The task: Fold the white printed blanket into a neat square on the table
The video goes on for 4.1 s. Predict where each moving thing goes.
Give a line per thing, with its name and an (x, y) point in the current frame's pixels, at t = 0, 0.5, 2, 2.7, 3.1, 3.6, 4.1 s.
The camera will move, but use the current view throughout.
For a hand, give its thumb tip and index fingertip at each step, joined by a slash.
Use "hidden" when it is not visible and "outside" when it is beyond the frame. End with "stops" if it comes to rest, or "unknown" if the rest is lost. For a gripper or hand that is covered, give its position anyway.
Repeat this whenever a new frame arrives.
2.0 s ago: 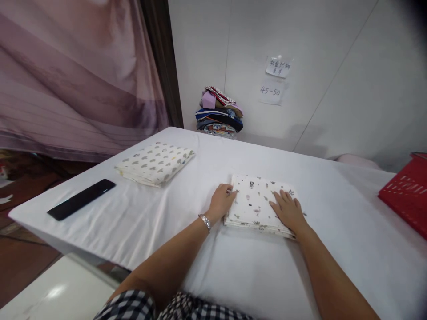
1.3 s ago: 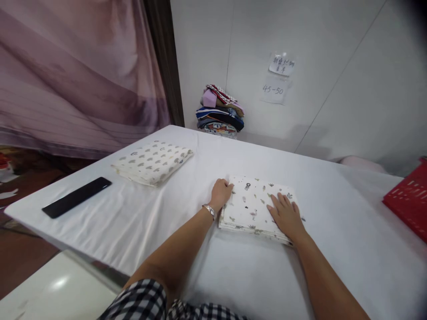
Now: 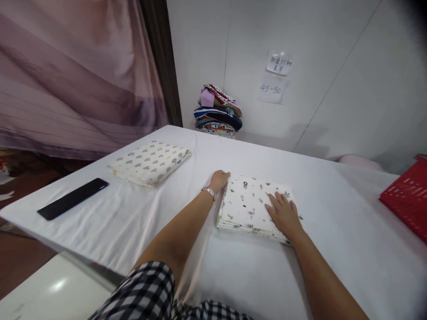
left hand: (229, 173)/(226, 178) (230, 189)/(224, 196) (230, 197)/(221, 202) (221, 212)/(218, 215) (222, 216)/(219, 219) stops
right hand: (269, 206)/(269, 196) (269, 205)/(269, 196) (269, 205)/(270, 196) (227, 223)/(226, 223) (227, 221)/(226, 222) (224, 219)/(224, 226) (225, 223)/(222, 229)

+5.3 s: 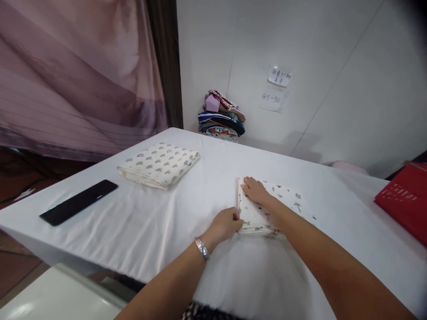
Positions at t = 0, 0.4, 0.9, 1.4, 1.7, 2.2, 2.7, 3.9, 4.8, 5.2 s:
white blanket with small colorful prints: (273, 205) (273, 206) (277, 209) (289, 208) (293, 207) (293, 204) (286, 203) (279, 201) (277, 196) (272, 196)
left hand: (241, 222)/(238, 224) (240, 222)/(237, 224) (241, 221)/(237, 221) (287, 240)/(280, 244) (263, 217)/(261, 219) (248, 194)/(252, 187) (243, 206)/(248, 202) (304, 251)/(315, 238) (262, 212)/(265, 209) (270, 214)/(271, 213)
right hand: (242, 186)/(242, 183) (244, 186)/(243, 180) (308, 215)/(311, 209) unknown

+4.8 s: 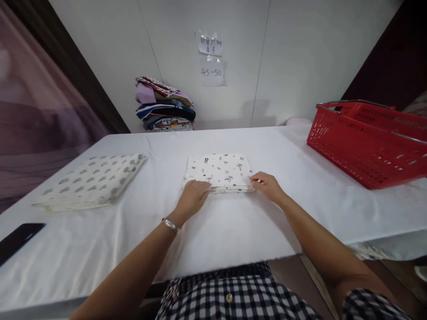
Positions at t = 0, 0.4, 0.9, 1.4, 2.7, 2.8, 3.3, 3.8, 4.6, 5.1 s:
left hand: (208, 190)/(212, 186) (218, 188)/(220, 187) (217, 187)/(220, 190) (217, 187)/(219, 190) (219, 189)/(222, 190) stops
right hand: (253, 181)/(250, 180) (246, 186)/(242, 186) (248, 184)/(246, 188) (246, 188)/(242, 189) (247, 188)/(245, 189) stops

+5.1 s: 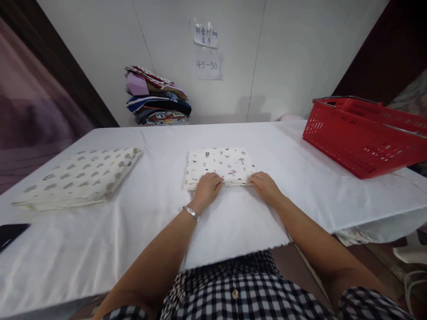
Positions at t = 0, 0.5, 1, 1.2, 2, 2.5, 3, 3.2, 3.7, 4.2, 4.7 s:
left hand: (222, 183)/(224, 182) (210, 183)/(211, 186) (201, 183)/(202, 188) (201, 183)/(202, 186) (194, 182)/(190, 186) (188, 183)/(186, 179) (192, 189)/(191, 188) (189, 190)/(189, 188) (208, 173)/(201, 165) (210, 164)/(202, 156) (205, 165)/(198, 158)
right hand: (252, 182)/(247, 182) (252, 182)/(248, 183) (252, 183)/(247, 184) (253, 183)/(248, 183) (242, 180)/(238, 180) (232, 191)/(225, 183) (257, 183)/(253, 180) (252, 176)/(249, 174) (235, 167)/(234, 161) (230, 159)/(232, 151) (232, 158)/(234, 152)

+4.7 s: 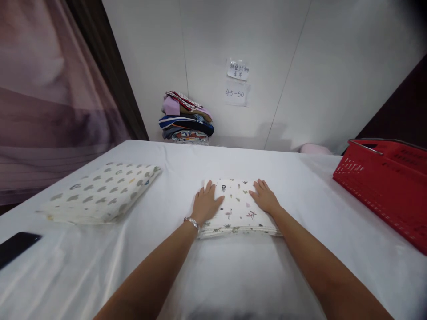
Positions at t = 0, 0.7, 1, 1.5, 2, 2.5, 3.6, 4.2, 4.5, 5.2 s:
white blanket with small colorful prints: (236, 205) (236, 205) (236, 205) (236, 205) (236, 205) (239, 207) (248, 211) stops
left hand: (222, 197)/(215, 186) (224, 190)/(216, 180) (224, 190)/(216, 180) (224, 195)/(218, 184) (211, 220)/(212, 207) (203, 224)/(203, 213) (220, 244)/(221, 246) (223, 243)/(223, 247) (221, 245)/(223, 248) (223, 245)/(227, 248)
right hand: (251, 192)/(254, 184) (250, 191)/(253, 183) (235, 191)/(237, 180) (234, 193)/(236, 182) (245, 204)/(243, 194) (272, 222)/(272, 211) (234, 244)/(228, 239) (232, 242)/(225, 241) (232, 240)/(227, 242) (229, 244)/(227, 242)

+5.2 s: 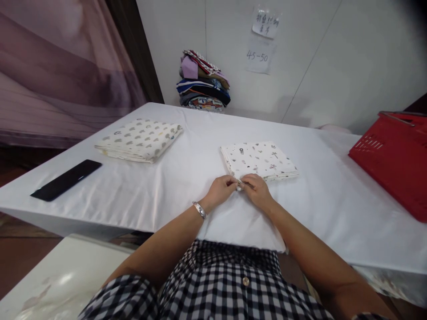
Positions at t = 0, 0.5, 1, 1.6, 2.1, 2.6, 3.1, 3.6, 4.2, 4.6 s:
right hand: (241, 184)/(239, 184) (241, 183)/(241, 184) (244, 184)/(242, 185) (242, 183)/(239, 182) (246, 182)/(241, 180) (244, 188)/(240, 184) (249, 183)/(243, 179) (247, 187)/(239, 185) (244, 188)/(239, 186) (252, 187)/(247, 181)

